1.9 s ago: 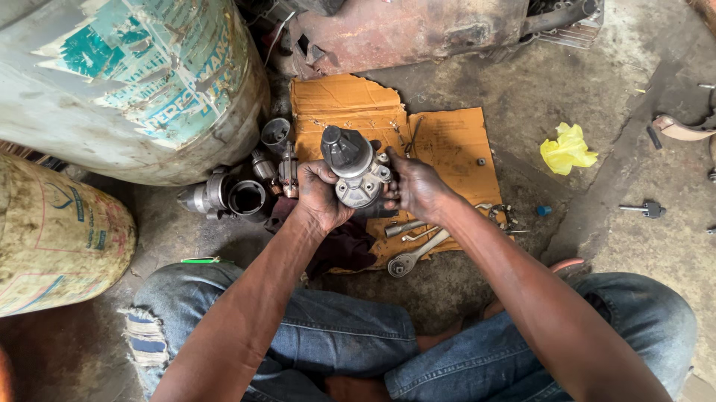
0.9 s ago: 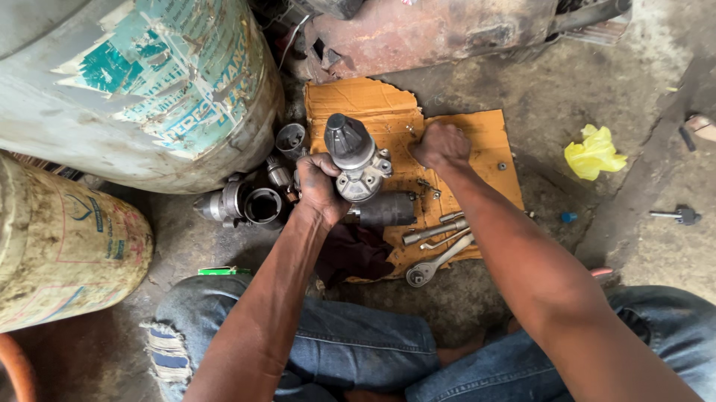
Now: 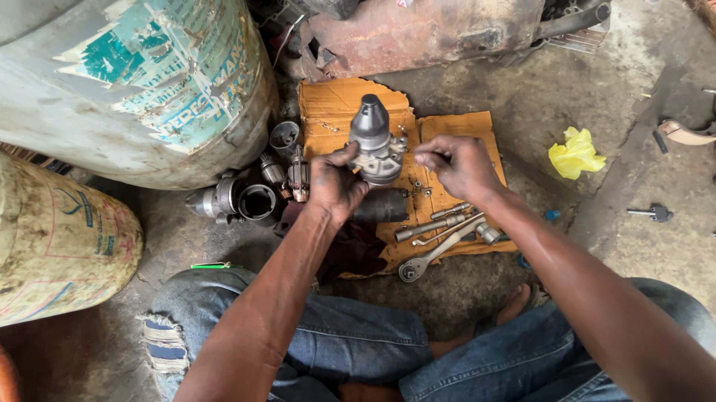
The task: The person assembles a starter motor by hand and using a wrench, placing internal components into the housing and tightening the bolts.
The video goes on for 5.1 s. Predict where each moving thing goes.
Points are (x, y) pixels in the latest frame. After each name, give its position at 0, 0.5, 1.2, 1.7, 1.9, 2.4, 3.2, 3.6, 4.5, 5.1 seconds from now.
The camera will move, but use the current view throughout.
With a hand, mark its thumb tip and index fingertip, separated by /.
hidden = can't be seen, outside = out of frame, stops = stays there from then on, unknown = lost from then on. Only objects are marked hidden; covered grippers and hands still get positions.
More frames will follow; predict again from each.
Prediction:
starter motor housing with dark nose cone: (375, 141) (386, 153) (387, 152) (387, 152) (387, 152) (388, 153) (390, 158) (367, 171) stops
left hand: (353, 146)/(369, 143) (375, 165)/(383, 159) (379, 166)/(386, 159) (378, 167)/(385, 160) (378, 165)/(386, 160) (368, 154)/(379, 147) (362, 167)/(393, 157) (351, 176)/(384, 160) (354, 177)/(384, 166) (354, 168)/(385, 161)
right hand: (423, 148)/(417, 147) (400, 169)/(390, 164) (401, 178)/(397, 166) (393, 176)/(396, 166) (390, 179)/(397, 166) (429, 149)/(443, 157) (428, 162)/(425, 162) (408, 165)/(397, 163) (407, 173)/(397, 163) (404, 176)/(392, 158)

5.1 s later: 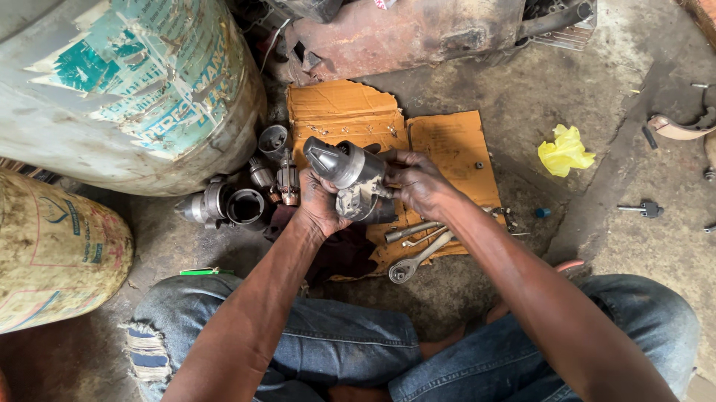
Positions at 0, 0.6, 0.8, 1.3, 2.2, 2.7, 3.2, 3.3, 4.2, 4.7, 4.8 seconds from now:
starter motor housing with dark nose cone: (350, 176) (354, 177) (355, 178) (343, 171) (351, 171) (352, 157) (350, 157) (348, 158) (361, 165) stops
left hand: (334, 171)/(365, 163) (336, 183)/(362, 172) (336, 179)/(359, 170) (327, 172)/(365, 162) (331, 180)/(365, 171) (328, 165)/(354, 137) (333, 170)/(343, 140) (334, 169)/(341, 139) (347, 180)/(353, 147) stops
right hand: (385, 178)/(373, 160) (386, 155)/(367, 157) (386, 150)/(377, 173) (382, 153)/(363, 163) (382, 165)/(369, 166) (418, 171)/(423, 170) (409, 164)/(407, 150) (408, 165)/(406, 155) (377, 183)/(375, 176) (372, 191)/(373, 179) (372, 190)/(374, 179)

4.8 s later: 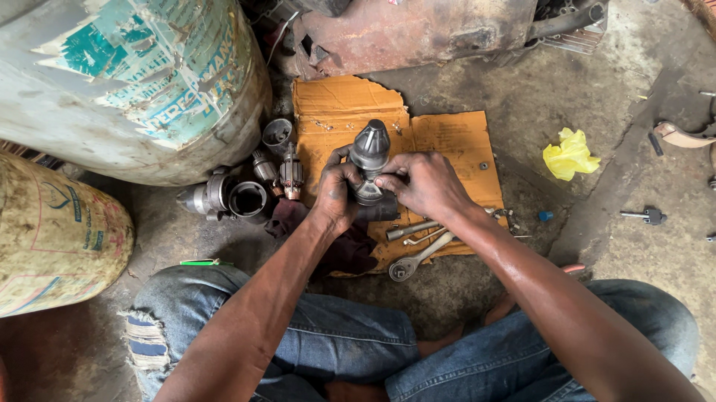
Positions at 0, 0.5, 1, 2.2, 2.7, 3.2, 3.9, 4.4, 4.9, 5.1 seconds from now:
starter motor housing with dark nose cone: (370, 161) (368, 160) (370, 159) (379, 185) (379, 183) (383, 180) stops
short steel socket driver: hidden hidden hidden hidden (430, 218) (421, 208) (408, 180) (399, 180) stops
left hand: (358, 178)/(360, 147) (358, 176)/(359, 145) (359, 176)/(359, 149) (365, 227)/(361, 161) (384, 230)/(365, 159) (386, 229)/(366, 153) (387, 227)/(363, 153) (386, 226)/(369, 161) stops
right hand: (381, 187)/(383, 176) (384, 184)/(384, 177) (381, 181)/(391, 175) (373, 197)/(392, 152) (430, 218)/(425, 207) (436, 221)/(417, 209) (417, 160)/(412, 157) (395, 167)/(401, 149) (393, 165)/(400, 159) (392, 167)/(403, 162)

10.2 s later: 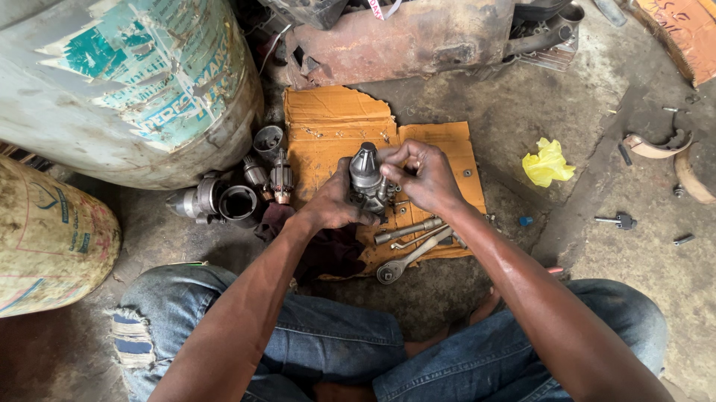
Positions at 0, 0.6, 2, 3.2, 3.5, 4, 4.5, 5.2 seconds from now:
short steel socket driver: (384, 184) (384, 186) (362, 181) (363, 183) stops
right hand: (383, 170)/(395, 173) (382, 171)/(395, 172) (369, 168)/(371, 163) (362, 173)/(368, 169) (360, 175)/(365, 169) (362, 176)/(369, 170) (360, 181)/(367, 173) (358, 181)/(367, 174)

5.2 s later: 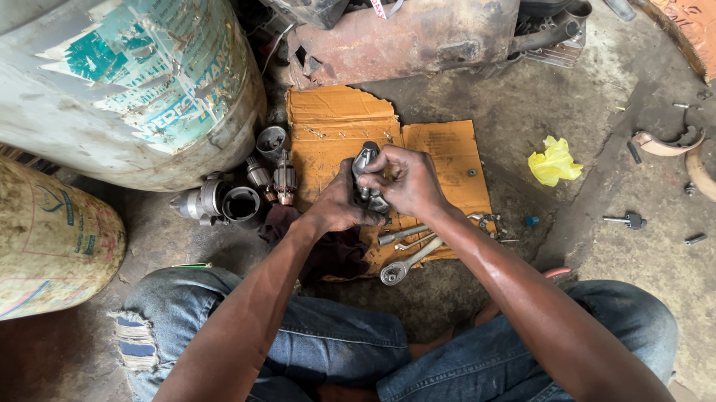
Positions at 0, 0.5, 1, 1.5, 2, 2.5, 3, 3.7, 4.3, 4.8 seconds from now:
bent L-shaped socket wrench: (423, 239) (423, 239) (423, 239) (423, 239) (423, 239) (423, 239) (423, 239) (423, 239) (421, 243) (411, 197)
right hand: (362, 181)/(371, 174) (363, 177)/(371, 173) (366, 181)/(376, 174) (362, 183)/(375, 176) (361, 183)/(372, 177) (364, 175)/(379, 175) (366, 179)/(380, 179) (423, 247)/(416, 238) (419, 249)/(414, 247) (413, 196)/(414, 201)

